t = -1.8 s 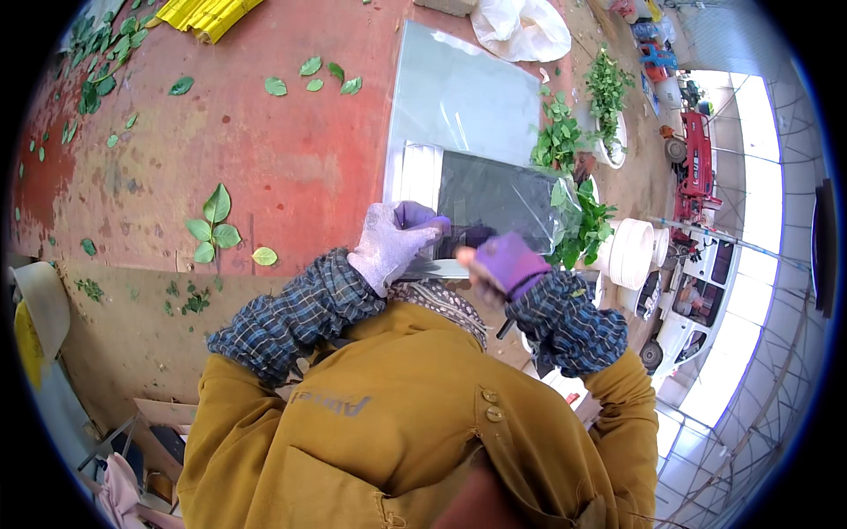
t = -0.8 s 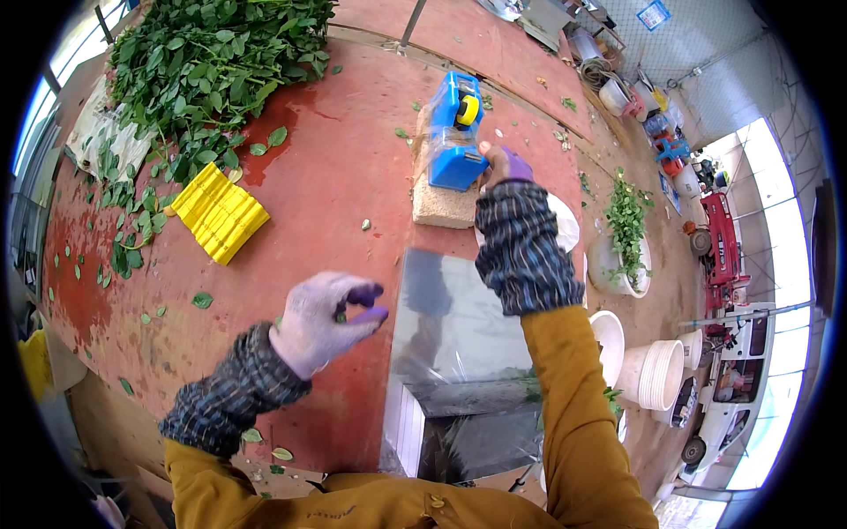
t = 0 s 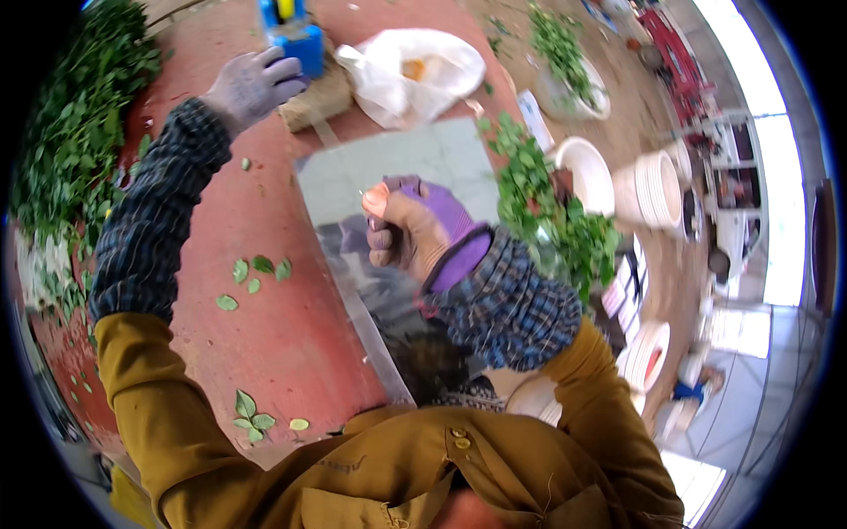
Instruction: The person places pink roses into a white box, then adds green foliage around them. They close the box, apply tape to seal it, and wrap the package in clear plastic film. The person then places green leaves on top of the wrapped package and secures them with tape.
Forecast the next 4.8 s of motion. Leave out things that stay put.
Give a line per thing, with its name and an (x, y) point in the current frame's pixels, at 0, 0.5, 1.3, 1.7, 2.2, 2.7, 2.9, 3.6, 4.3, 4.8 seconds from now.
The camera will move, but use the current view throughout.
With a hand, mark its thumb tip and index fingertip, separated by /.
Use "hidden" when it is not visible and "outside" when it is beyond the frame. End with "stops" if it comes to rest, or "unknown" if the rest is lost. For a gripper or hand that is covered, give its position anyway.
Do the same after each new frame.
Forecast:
leafy rose bouquet in black wrap and clear film: (510, 271) (510, 271) (520, 279) (506, 218) (492, 205) (491, 193) (496, 211) (480, 204) (489, 264) (517, 238)
strip of clear tape: (337, 156) (436, 240) (534, 326) (528, 298) (517, 257) (504, 211) (470, 226) hidden hidden hidden
left hand: (285, 89)/(307, 81) (483, 254)/(501, 252) (466, 334)/(496, 260) (467, 234)/(501, 182) (471, 256)/(483, 211) (455, 238)/(434, 218) (454, 240)/(431, 220) (322, 307)/(298, 280) (400, 339)/(398, 346) (270, 124)/(275, 89)
right hand: (380, 192)/(389, 197) (579, 355)/(574, 355) (573, 357)/(567, 355) (525, 152)/(527, 161) (521, 154)/(525, 164) (520, 218)/(521, 230) (475, 249)/(469, 249) (469, 283)/(478, 292) (316, 28)/(328, 31) (383, 158)/(381, 160)

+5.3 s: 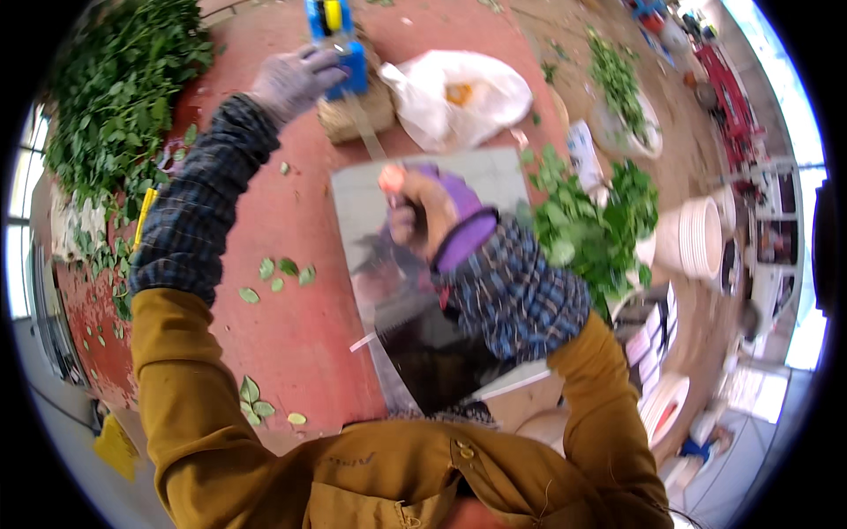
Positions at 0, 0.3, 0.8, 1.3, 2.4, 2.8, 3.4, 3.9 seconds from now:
leafy rose bouquet in black wrap and clear film: (529, 284) (529, 284) (531, 297) (537, 282) (508, 234) (507, 231) (507, 216) (500, 228)
strip of clear tape: (367, 130) (417, 176) (498, 257) (556, 321) hidden hidden (516, 228) (464, 239)
left hand: (323, 86)/(338, 80) (438, 186)/(458, 182) (480, 298)/(502, 291) (465, 343)/(497, 258) (492, 281)/(489, 245) (474, 282)/(471, 246) (470, 258)/(453, 236) (472, 271)/(475, 247)
right hand: (389, 175)/(398, 187) (587, 321)/(585, 333) (561, 380)/(563, 378) (597, 363)/(596, 371) (535, 129)/(539, 147) (546, 137)/(545, 157) (523, 251)/(527, 262) (466, 259)/(460, 272)

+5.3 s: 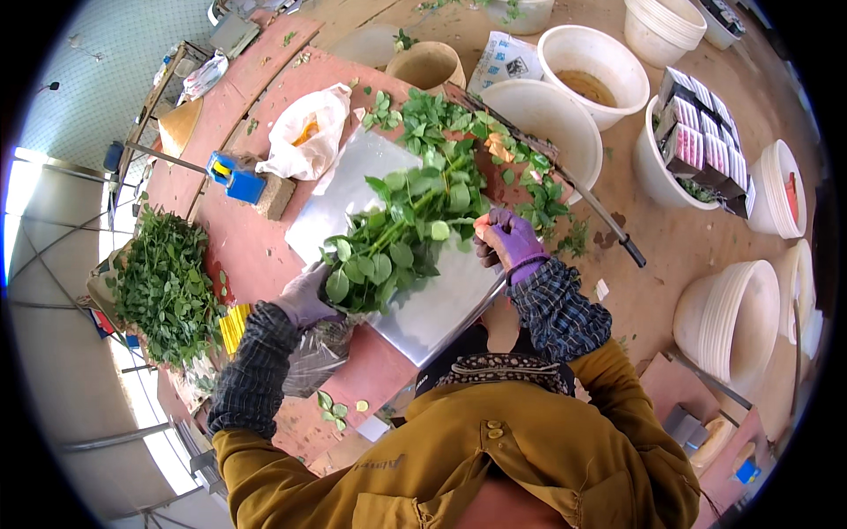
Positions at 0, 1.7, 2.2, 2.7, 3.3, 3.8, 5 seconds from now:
left hand: (341, 317)/(335, 258) (399, 239)/(406, 227) (399, 241)/(408, 227) unknown
right hand: (478, 226)/(477, 225) (443, 178)/(449, 180) (448, 178)/(452, 180) (444, 180)/(448, 180) (443, 180)/(446, 180) (437, 201)/(433, 197) (439, 190)/(431, 181)

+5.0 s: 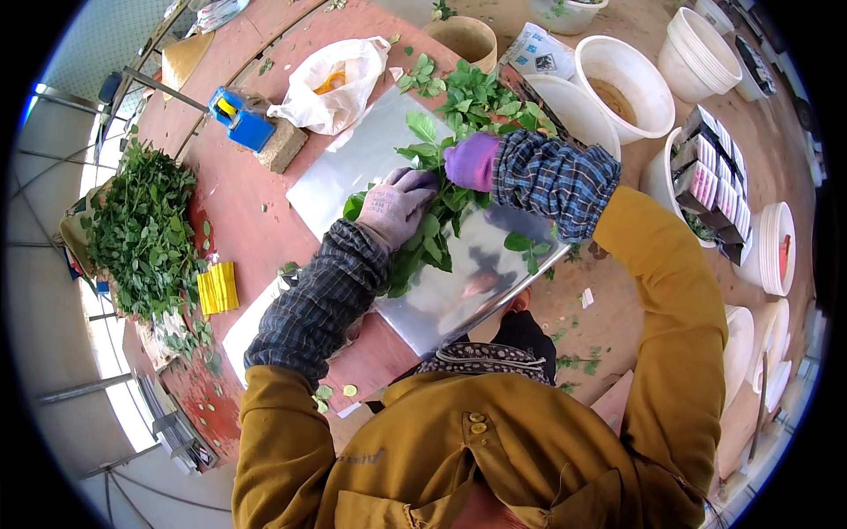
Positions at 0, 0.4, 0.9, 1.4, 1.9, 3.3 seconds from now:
leafy rose bouquet in black wrap and clear film: (384, 241) (377, 231) (371, 231) (368, 226) (364, 227) (125, 271)
left hand: (419, 206)/(433, 192) (444, 211)/(438, 189) (439, 204)/(436, 188) (442, 200)/(435, 180) (432, 191)/(424, 168) (114, 314)/(89, 276)
right hand: (469, 173)/(461, 162) (460, 169)/(458, 159) (453, 171)/(451, 163) (460, 177)/(454, 167) (463, 160)/(446, 144) (558, 342)/(559, 334)

